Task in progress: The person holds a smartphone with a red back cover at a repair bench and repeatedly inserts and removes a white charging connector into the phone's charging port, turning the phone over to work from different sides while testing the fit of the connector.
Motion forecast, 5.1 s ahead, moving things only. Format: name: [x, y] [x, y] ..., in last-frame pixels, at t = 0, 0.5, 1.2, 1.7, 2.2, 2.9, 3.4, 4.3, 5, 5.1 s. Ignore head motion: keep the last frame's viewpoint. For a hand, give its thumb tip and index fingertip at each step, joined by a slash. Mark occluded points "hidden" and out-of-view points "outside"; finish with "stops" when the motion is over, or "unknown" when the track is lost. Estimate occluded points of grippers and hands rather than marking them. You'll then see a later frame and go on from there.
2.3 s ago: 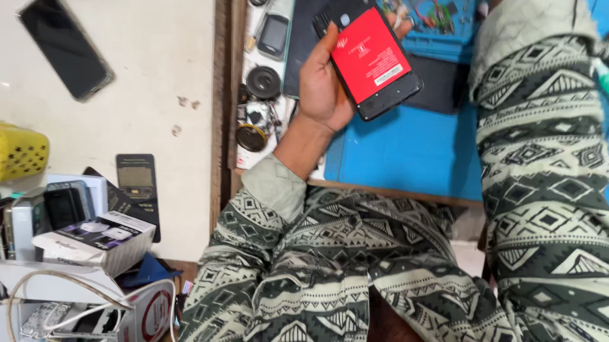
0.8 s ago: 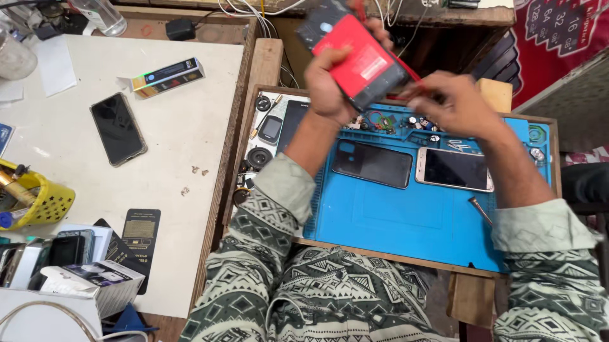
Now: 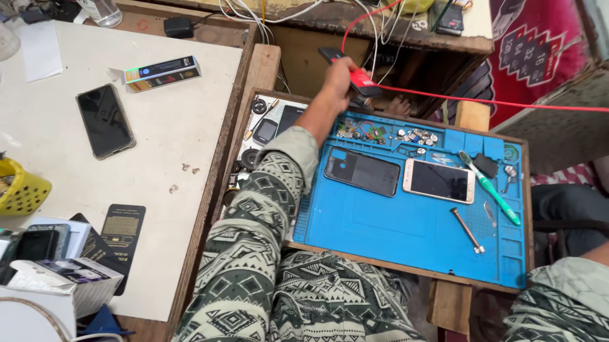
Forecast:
black smartphone with red battery: [352, 73] [352, 78] [277, 90] stops
red charging cable with white connector: [457, 98] [436, 94] [396, 115] stops
left hand: [357, 60]/[362, 61] [353, 61]/[357, 62] [268, 78]/[278, 70] [270, 80]/[279, 72] [272, 79]/[277, 67] [282, 76]/[286, 74] [290, 78]/[283, 62] [288, 82]/[283, 66] stops
right hand: [579, 72]/[588, 65] [578, 48]/[592, 41] [325, 104]/[327, 99] [324, 103]/[330, 108] [325, 103]/[328, 116] [331, 106]/[335, 118] [327, 108]/[330, 119] [326, 108]/[329, 107] stops

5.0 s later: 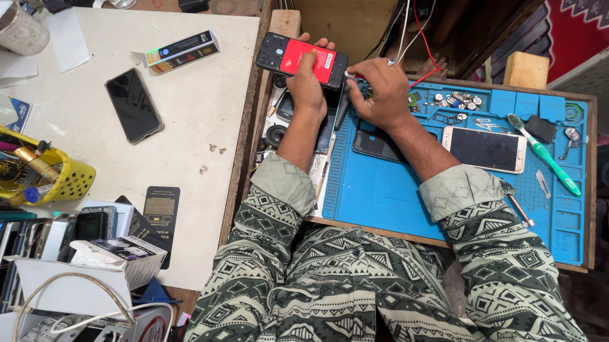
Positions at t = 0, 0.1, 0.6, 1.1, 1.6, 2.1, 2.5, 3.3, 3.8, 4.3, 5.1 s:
black smartphone with red battery: [302, 60] [302, 60] [300, 60] [306, 58] [340, 29] [343, 33] [345, 34] [346, 38] [347, 39] stops
red charging cable with white connector: [426, 77] [427, 76] [427, 77] [431, 76] [441, 76] stops
left hand: [312, 53]/[308, 35] [312, 53]/[308, 35] [312, 52]/[308, 38] [321, 50]/[308, 32] [336, 45]/[325, 21] stops
right hand: [349, 82]/[353, 71] [350, 80]/[354, 70] [350, 81]/[355, 74] [347, 93]/[350, 70] [363, 66]/[368, 57] [364, 66]/[363, 62] stops

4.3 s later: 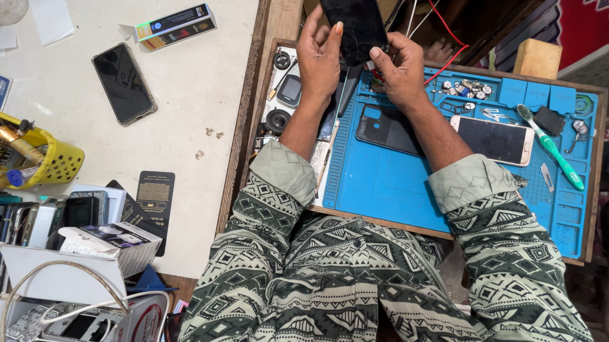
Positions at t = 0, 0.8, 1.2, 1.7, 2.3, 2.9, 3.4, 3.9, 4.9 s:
black smartphone with red battery: [354, 20] [356, 23] [357, 25] [360, 27] [362, 28] [363, 29] [328, 14] stops
left hand: [340, 28]/[329, 2] [340, 27]/[327, 0] [340, 26]/[327, 3] [342, 28]/[331, 6] [344, 28]/[333, 5] [345, 30]/[334, 6] [317, 22]/[303, 10] [347, 31]/[333, 22] [349, 32]/[336, 24]
right hand: [371, 49]/[369, 46] [371, 48]/[369, 47] [373, 48]/[370, 45] [375, 51]/[370, 49] [375, 53]/[373, 49] [374, 55]/[374, 52] [378, 50]/[376, 47] [384, 46]/[386, 51] [382, 49]/[384, 53]

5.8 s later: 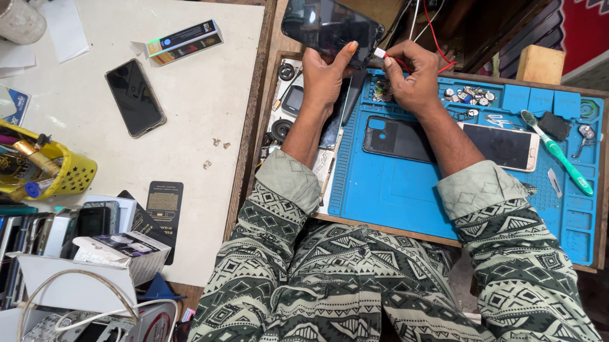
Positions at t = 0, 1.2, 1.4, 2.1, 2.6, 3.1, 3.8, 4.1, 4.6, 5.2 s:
black smartphone with red battery: [332, 27] [329, 27] [329, 27] [330, 28] [330, 27] [331, 28] [327, 27] [305, 33] stops
red charging cable with white connector: [447, 66] [447, 67] [447, 66] [446, 67] [446, 67] [446, 67] [447, 65] [438, 67] [438, 64] [432, 69]
left hand: [353, 44]/[342, 40] [350, 42]/[342, 40] [350, 43]/[342, 40] [349, 43]/[340, 39] [350, 43]/[341, 38] [351, 43]/[341, 39] [348, 45]/[336, 42] [325, 47]/[312, 43] [324, 43]/[316, 36] [324, 44]/[317, 35]
right hand: [388, 57]/[387, 61] [384, 61]/[384, 64] [384, 61]/[385, 63] [385, 61]/[384, 63] [384, 61]/[385, 63] [384, 60]/[385, 63] [382, 62]/[383, 61] [360, 67]/[362, 62] stops

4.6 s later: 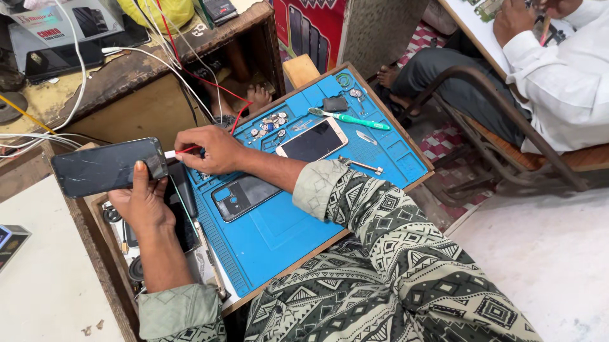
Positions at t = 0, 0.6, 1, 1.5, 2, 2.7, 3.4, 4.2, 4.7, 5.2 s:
black smartphone with red battery: [109, 166] [107, 167] [129, 154] [153, 151] [148, 150] [150, 148] [150, 149] [155, 147] [165, 142] [168, 138]
red charging cable with white connector: [240, 114] [238, 120] [242, 116] [243, 114] [209, 135] [240, 114] [241, 113] [198, 137] [201, 134] [220, 131]
left hand: [139, 161]/[129, 160] [137, 164]/[128, 160] [153, 156]/[142, 158] [163, 146]/[155, 145] [162, 148]/[154, 145] [166, 146]/[158, 143] [167, 146]/[159, 144] [168, 146]/[162, 144] [171, 141]/[166, 141] [174, 139]/[169, 138]
right hand: [180, 157]/[182, 151] [179, 159]/[181, 153] [190, 154]/[195, 148] [200, 141]/[205, 141] [199, 142]/[198, 136] [194, 145]/[195, 138] [196, 144]/[197, 138] [199, 143]/[199, 138] [204, 139]/[202, 135] [200, 133]/[194, 121]

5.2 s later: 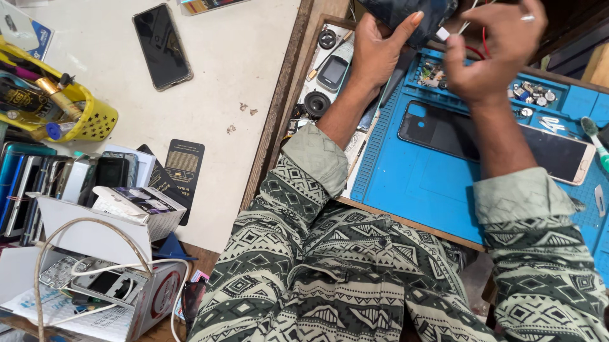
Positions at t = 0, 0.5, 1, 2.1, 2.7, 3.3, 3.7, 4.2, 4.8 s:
black smartphone with red battery: [411, 13] [409, 6] [410, 6] outside outside [469, 4] [462, 11] [441, 15] [427, 28]
red charging cable with white connector: [476, 52] [483, 64] [483, 65] [534, 36] [535, 37] [514, 58] [530, 77] [493, 64] [489, 48]
left hand: [417, 19]/[410, 13] [421, 22]/[410, 16] [423, 24]/[414, 18] outside [528, 7]/outside [499, 39]/[490, 20] [490, 46]/[482, 29] [469, 37]/[466, 27] [454, 51]/[452, 38]
right hand: [456, 36]/[468, 20] outside outside [538, 17]/outside [537, 47]/[538, 36] [512, 64]/[513, 53] [504, 69]/[507, 63] [493, 73]/[498, 67] [465, 79]/[478, 70]

